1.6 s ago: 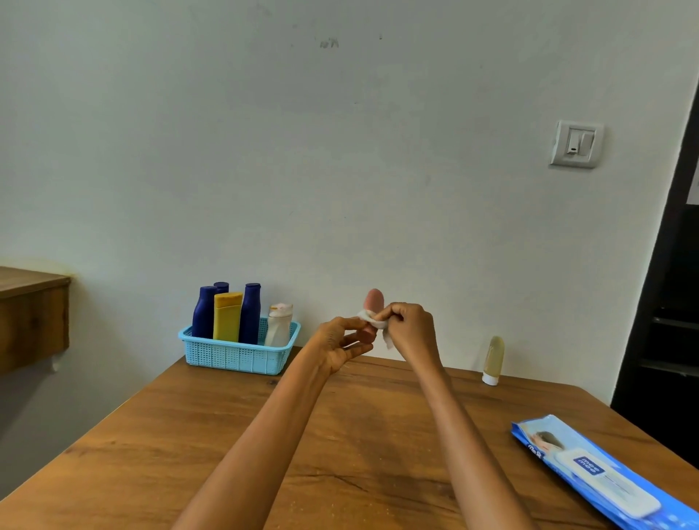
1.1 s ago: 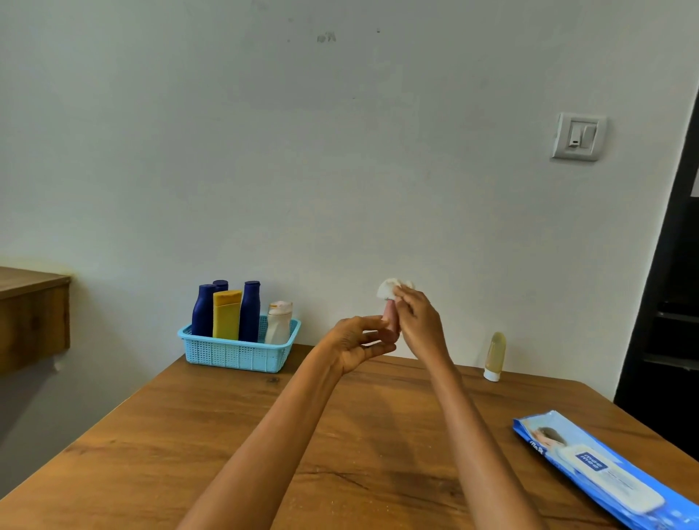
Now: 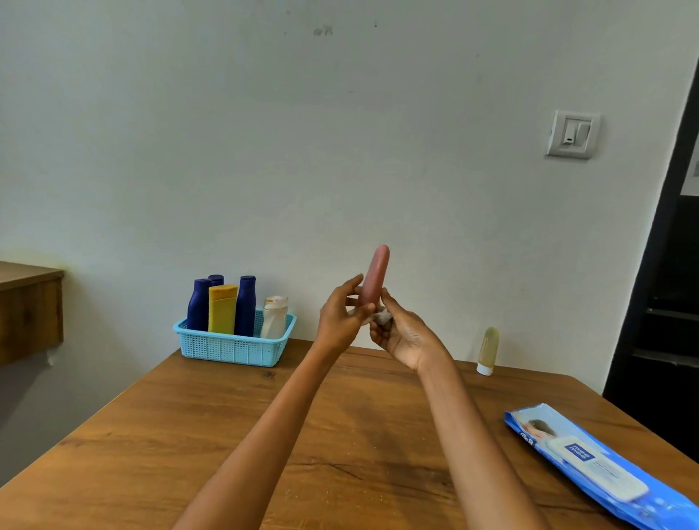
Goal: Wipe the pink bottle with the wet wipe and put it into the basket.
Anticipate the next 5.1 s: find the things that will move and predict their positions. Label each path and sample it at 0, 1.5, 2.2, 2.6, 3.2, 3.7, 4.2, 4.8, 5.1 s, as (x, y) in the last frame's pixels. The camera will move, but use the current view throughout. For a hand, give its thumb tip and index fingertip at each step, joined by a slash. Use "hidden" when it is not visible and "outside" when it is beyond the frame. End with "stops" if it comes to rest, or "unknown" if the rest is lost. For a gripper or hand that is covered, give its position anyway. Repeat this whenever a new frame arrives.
pink squeeze bottle: (375, 278) (339, 276) (378, 284) (370, 299) (356, 305) (350, 314) (392, 284) (385, 276) (390, 281)
crumpled white wet wipe: (382, 318) (353, 313) (373, 331) (352, 296) (342, 293) (343, 291) (363, 299) (373, 321) (373, 326)
left hand: (372, 303)/(359, 272) (358, 293)/(359, 295) (384, 315)/(370, 301) (354, 289)/(340, 270) (339, 282)/(333, 282) (342, 279)/(336, 280) (361, 299)/(355, 301) (371, 323)/(380, 322) (370, 321)/(373, 319)
right hand: (379, 289)/(363, 306) (353, 303)/(358, 306) (375, 293)/(374, 291) (370, 293)/(373, 292) (357, 301)/(358, 296) (349, 303)/(350, 301) (387, 288)/(385, 290) (384, 285)/(384, 279) (389, 288)/(389, 284)

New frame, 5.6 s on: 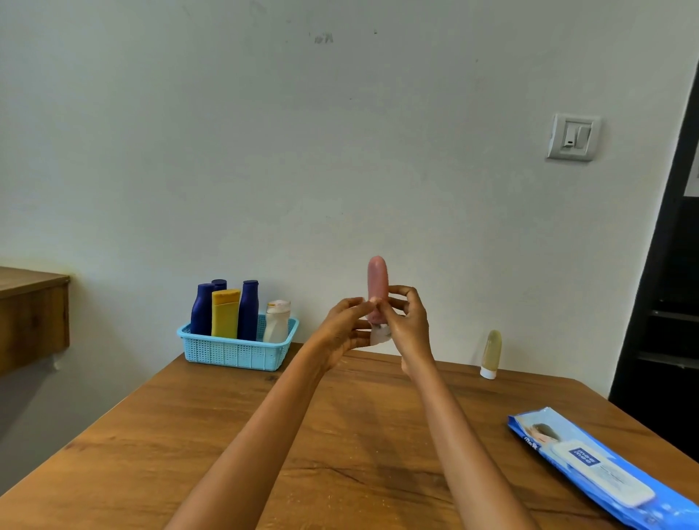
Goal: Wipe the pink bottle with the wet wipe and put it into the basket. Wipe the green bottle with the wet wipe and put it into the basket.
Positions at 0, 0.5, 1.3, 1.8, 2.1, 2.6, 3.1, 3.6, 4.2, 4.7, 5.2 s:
pink squeeze bottle: (378, 286) (359, 288) (339, 293) (346, 284) (320, 290) (250, 294) (257, 311) (257, 321) (251, 324) stops
crumpled white wet wipe: (379, 333) (373, 336) (383, 311) (367, 320) (358, 324) (287, 312) (272, 325) (269, 338) (293, 324) (417, 328) (517, 345)
left hand: (376, 302)/(369, 302) (373, 300)/(367, 306) (360, 303)/(348, 308) (359, 301)/(349, 305) (336, 305)/(325, 309) (264, 316)/(247, 307) (257, 330)/(250, 330) (251, 318)/(248, 328) (282, 305)/(274, 289) (413, 333)/(412, 338) (491, 357)/(470, 336)
right hand: (377, 294)/(389, 285) (365, 312)/(369, 288) (384, 309)/(394, 286) (369, 310)/(371, 302) (364, 319)/(362, 309) (295, 308)/(284, 294) (276, 315)/(261, 309) (264, 326)/(268, 330) (302, 311)/(304, 302) (416, 315)/(413, 314) (521, 342)/(520, 333)

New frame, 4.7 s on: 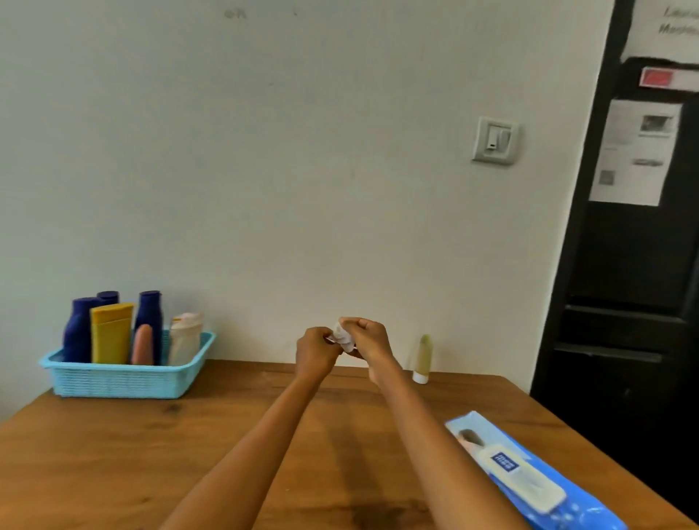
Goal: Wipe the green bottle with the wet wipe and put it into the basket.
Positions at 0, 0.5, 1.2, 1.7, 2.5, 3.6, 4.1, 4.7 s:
green squeeze bottle with white cap: (423, 358) (423, 358) (406, 336) (335, 271) (256, 263) (255, 262) (262, 271) (254, 266)
crumpled white wet wipe: (343, 338) (447, 348) (439, 351) (370, 283) (298, 282) (280, 289) (297, 291) (272, 299)
left hand: (338, 344)/(338, 349) (422, 361)/(403, 340) (420, 349)/(402, 340) (344, 284)/(355, 275) (262, 281)/(275, 263) (265, 280)/(286, 270) (272, 290)/(284, 271) (263, 291)/(281, 278)
right hand: (342, 324)/(339, 323) (450, 344)/(449, 336) (442, 344)/(446, 339) (374, 269)/(386, 261) (307, 270)/(302, 254) (292, 273)/(289, 264) (307, 280)/(308, 260) (273, 289)/(270, 268)

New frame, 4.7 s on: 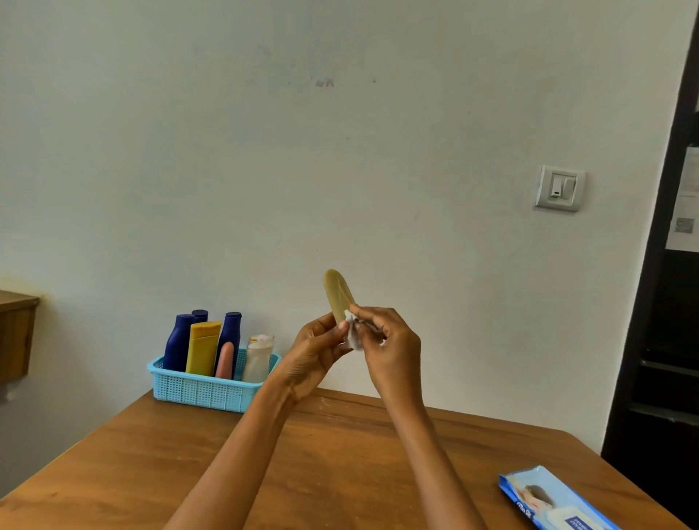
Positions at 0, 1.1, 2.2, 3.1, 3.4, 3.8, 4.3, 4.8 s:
green squeeze bottle with white cap: (341, 299) (354, 322) (388, 356) (368, 355) (370, 355) (382, 379) (368, 372) (370, 378)
crumpled white wet wipe: (355, 330) (385, 341) (395, 332) (386, 379) (388, 385) (405, 373) (380, 400) (378, 358)
left hand: (348, 322)/(360, 311) (353, 332)/(364, 333) (389, 362)/(396, 368) (372, 361)/(374, 366) (376, 357)/(377, 371) (387, 383)/(382, 390) (376, 376)/(370, 389) (375, 378)/(376, 377)
right hand: (357, 321)/(355, 302) (396, 329)/(385, 329) (403, 342)/(395, 322) (376, 358)/(368, 344) (378, 365)/(374, 352) (405, 351)/(405, 339) (377, 371)/(369, 363) (381, 361)/(372, 349)

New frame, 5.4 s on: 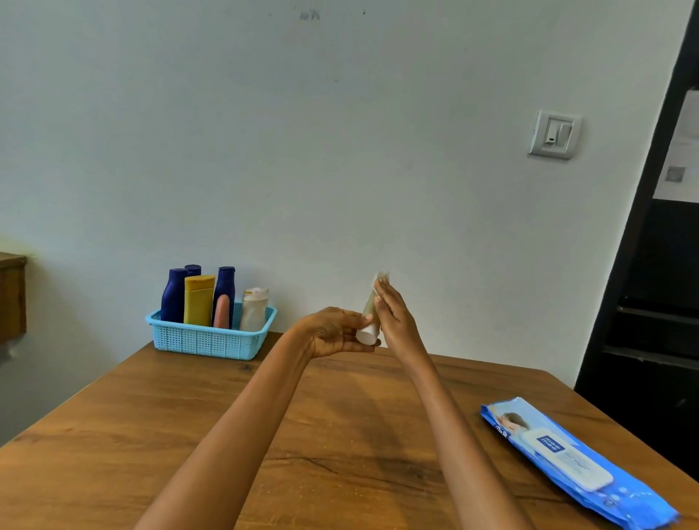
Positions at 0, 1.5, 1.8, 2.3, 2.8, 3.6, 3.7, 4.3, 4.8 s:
green squeeze bottle with white cap: (370, 314) (343, 284) (342, 284) (358, 282) (371, 282) (363, 272) (372, 274) (356, 290) (367, 293)
crumpled white wet wipe: (381, 281) (364, 314) (357, 319) (369, 312) (389, 316) (375, 283) (384, 287) (372, 310) (378, 298)
left hand: (373, 320)/(376, 328) (363, 300)/(350, 291) (359, 302)/(337, 280) (366, 304)/(350, 284) (378, 309)/(370, 288) (373, 299)/(368, 282) (376, 299)/(372, 284) (361, 312)/(356, 303) (374, 315)/(370, 306)
right hand: (378, 295)/(375, 278) (370, 300)/(364, 300) (358, 307)/(352, 306) (364, 299)/(370, 288) (387, 292)/(384, 289) (378, 288)/(375, 276) (386, 285)/(384, 273) (378, 303)/(371, 295) (384, 303)/(375, 286)

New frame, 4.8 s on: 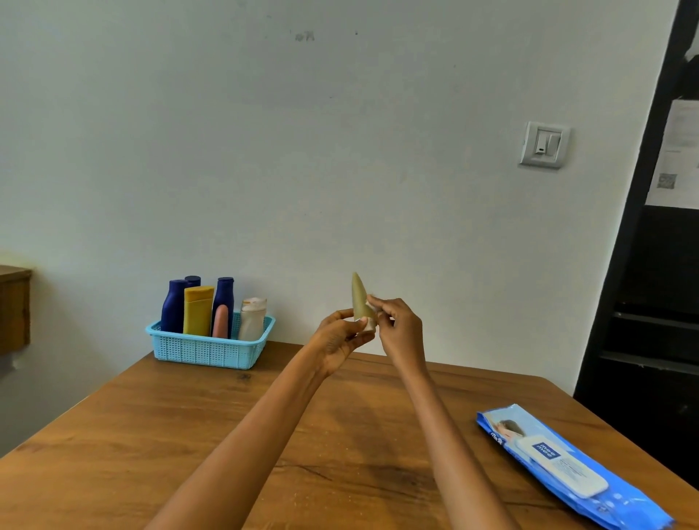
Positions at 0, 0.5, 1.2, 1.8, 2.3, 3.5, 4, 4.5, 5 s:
green squeeze bottle with white cap: (362, 302) (379, 320) (383, 328) (355, 317) (373, 326) (364, 314) (362, 314) (361, 317) (358, 318)
crumpled white wet wipe: (372, 307) (389, 305) (398, 311) (359, 343) (385, 309) (386, 307) (378, 314) (374, 318) (368, 311)
left hand: (368, 324)/(365, 315) (378, 336)/(382, 334) (379, 348)/(378, 345) (351, 344)/(356, 341) (367, 338)/(376, 339) (358, 331)/(366, 330) stops
right hand: (379, 312)/(370, 295) (395, 305)/(385, 288) (402, 311)/(399, 288) (368, 328)/(348, 331) (393, 320)/(382, 300) (393, 310)/(389, 291) (390, 311)/(378, 302) (386, 315)/(372, 304) (379, 321)/(368, 310)

